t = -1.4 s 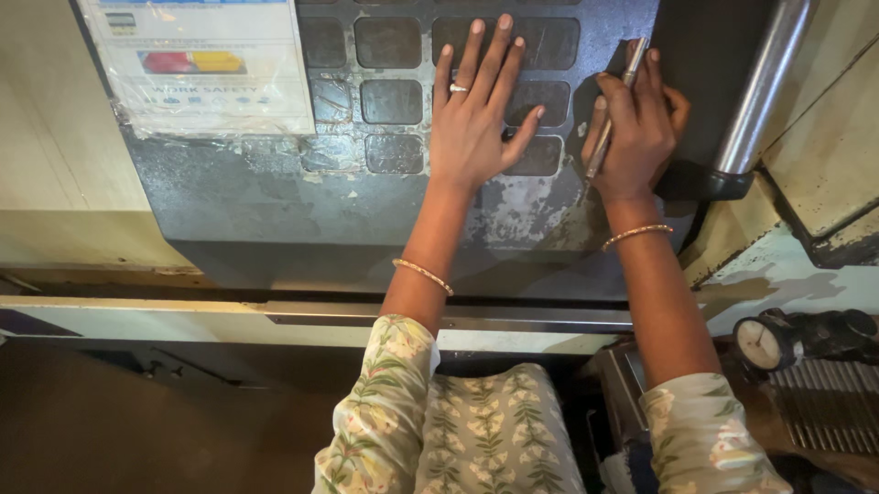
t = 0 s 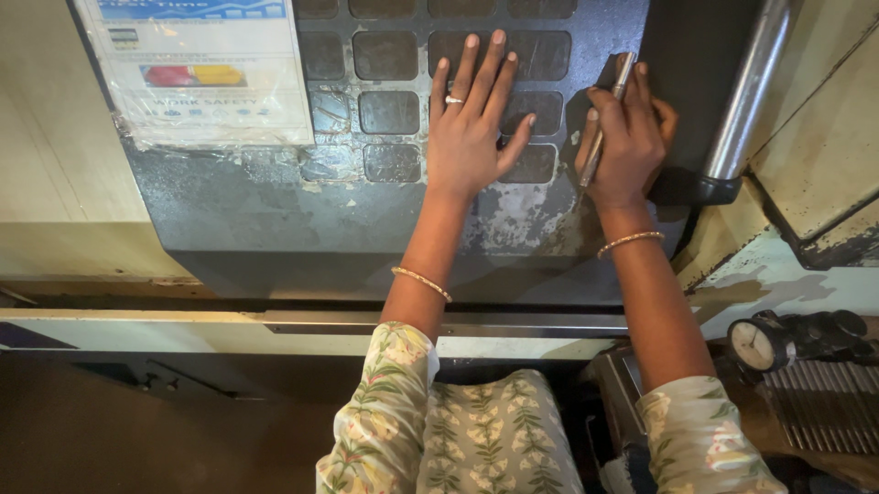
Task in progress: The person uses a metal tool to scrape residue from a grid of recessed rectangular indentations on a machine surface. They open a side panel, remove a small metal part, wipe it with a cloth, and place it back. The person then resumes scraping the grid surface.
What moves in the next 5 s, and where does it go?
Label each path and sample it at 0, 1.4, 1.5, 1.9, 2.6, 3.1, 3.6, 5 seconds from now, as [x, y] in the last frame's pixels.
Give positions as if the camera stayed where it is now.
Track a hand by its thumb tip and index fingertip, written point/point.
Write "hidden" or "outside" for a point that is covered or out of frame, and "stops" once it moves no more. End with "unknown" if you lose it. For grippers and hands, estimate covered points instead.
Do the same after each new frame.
left hand: [529, 112]/[509, 55] [504, 110]/[508, 55] stops

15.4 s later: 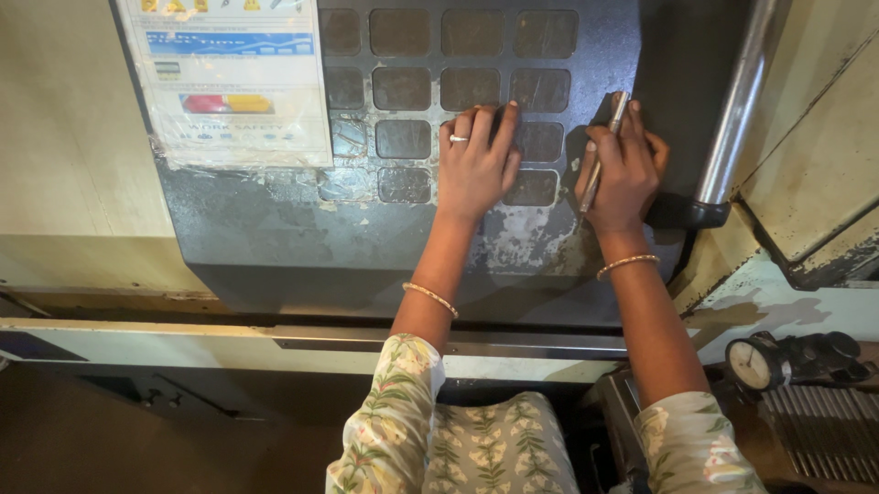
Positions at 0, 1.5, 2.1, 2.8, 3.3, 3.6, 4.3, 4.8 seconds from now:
slim steel rod: [604, 152] [605, 152] [605, 153] [601, 165] [599, 161] [597, 159] [596, 184] [576, 212]
left hand: [512, 147]/[509, 104] [511, 147]/[510, 104] [512, 147]/[511, 103] [519, 145]/[516, 102] [709, 23]/[684, 38] [823, 32]/[780, 62] [824, 45]/[780, 76] [786, 70]/[743, 100]
right hand: [594, 141]/[591, 134] [595, 141]/[591, 133] [596, 142]/[593, 135] [593, 153]/[589, 143] [576, 173]/[581, 148] [575, 183]/[579, 169] [580, 190]/[581, 177] [563, 219]/[567, 195]

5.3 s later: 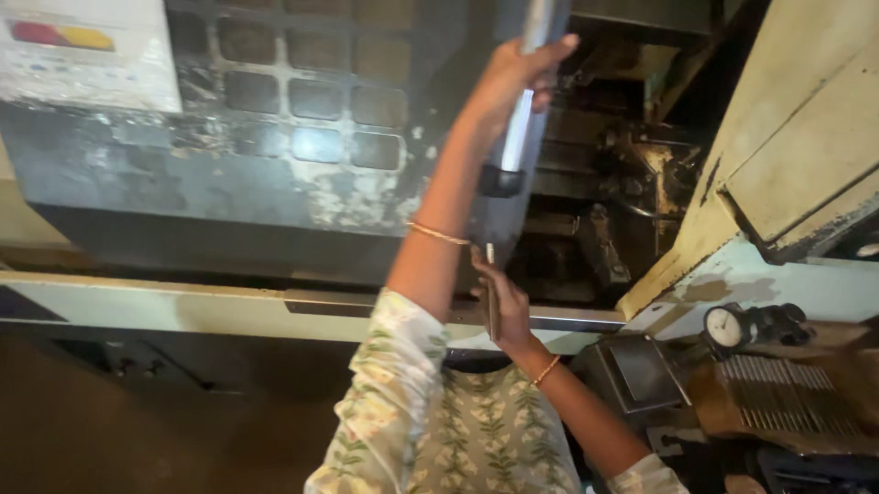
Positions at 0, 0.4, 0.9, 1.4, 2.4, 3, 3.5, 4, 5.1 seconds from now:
gray sliding machine door with grid window: [253, 93] [180, 90] [137, 94] [148, 86] [146, 75] [159, 84] [151, 78] [155, 79] [156, 86]
slim steel rod: [492, 291] [527, 269] [503, 226] [476, 157] [482, 114] [477, 129] [479, 125] [483, 125] [476, 126]
slim steel rod: hidden hidden [485, 126] [485, 126] hidden [503, 158] [506, 165] [514, 165] [500, 166]
left hand: [571, 42]/[542, 59] [477, 47]/[456, 58] [409, 63]/[392, 42] [442, 60]/[421, 45] [449, 58]/[426, 32] [443, 59]/[419, 37] [434, 50]/[418, 35] [440, 53]/[420, 37] [441, 53]/[423, 41]
right hand: [490, 282]/[477, 267] [512, 267]/[508, 254] [499, 234]/[518, 188] [473, 137]/[476, 130] [485, 116]/[475, 118] [476, 152]/[487, 124] [474, 169]/[494, 126] [478, 167]/[500, 125] [469, 164]/[495, 132]

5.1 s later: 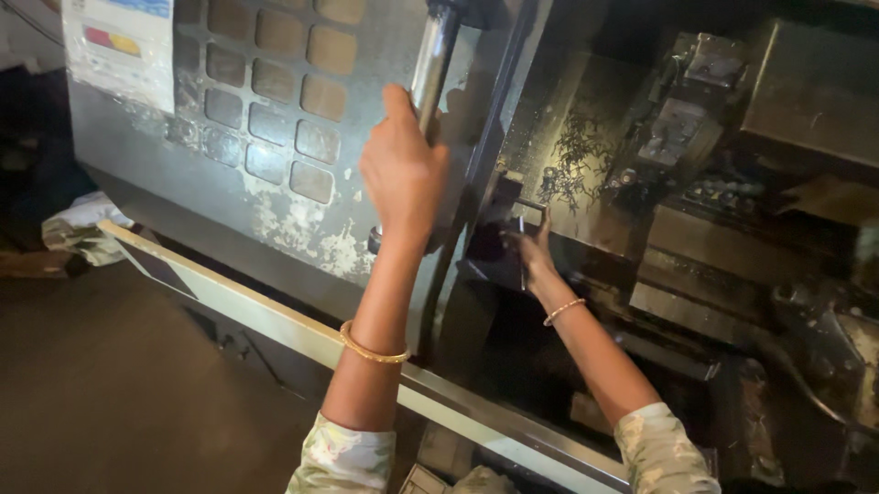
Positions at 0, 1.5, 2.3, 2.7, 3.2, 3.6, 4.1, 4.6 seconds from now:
gray sliding machine door with grid window: [224, 108] [235, 111] [333, 153] [380, 162] [381, 163] [390, 164] [395, 167] [395, 170]
slim steel rod: [522, 251] [611, 475] outside outside outside outside outside outside
left hand: [430, 128]/[406, 115] [423, 153]/[407, 169] [608, 228]/[604, 226] [697, 266]/[675, 262] [692, 265]/[679, 251] [691, 272]/[686, 218] [694, 271]/[692, 221] [692, 270]/[694, 218]
right hand: [508, 240]/[551, 216] [609, 482]/[600, 454] outside outside outside outside outside outside

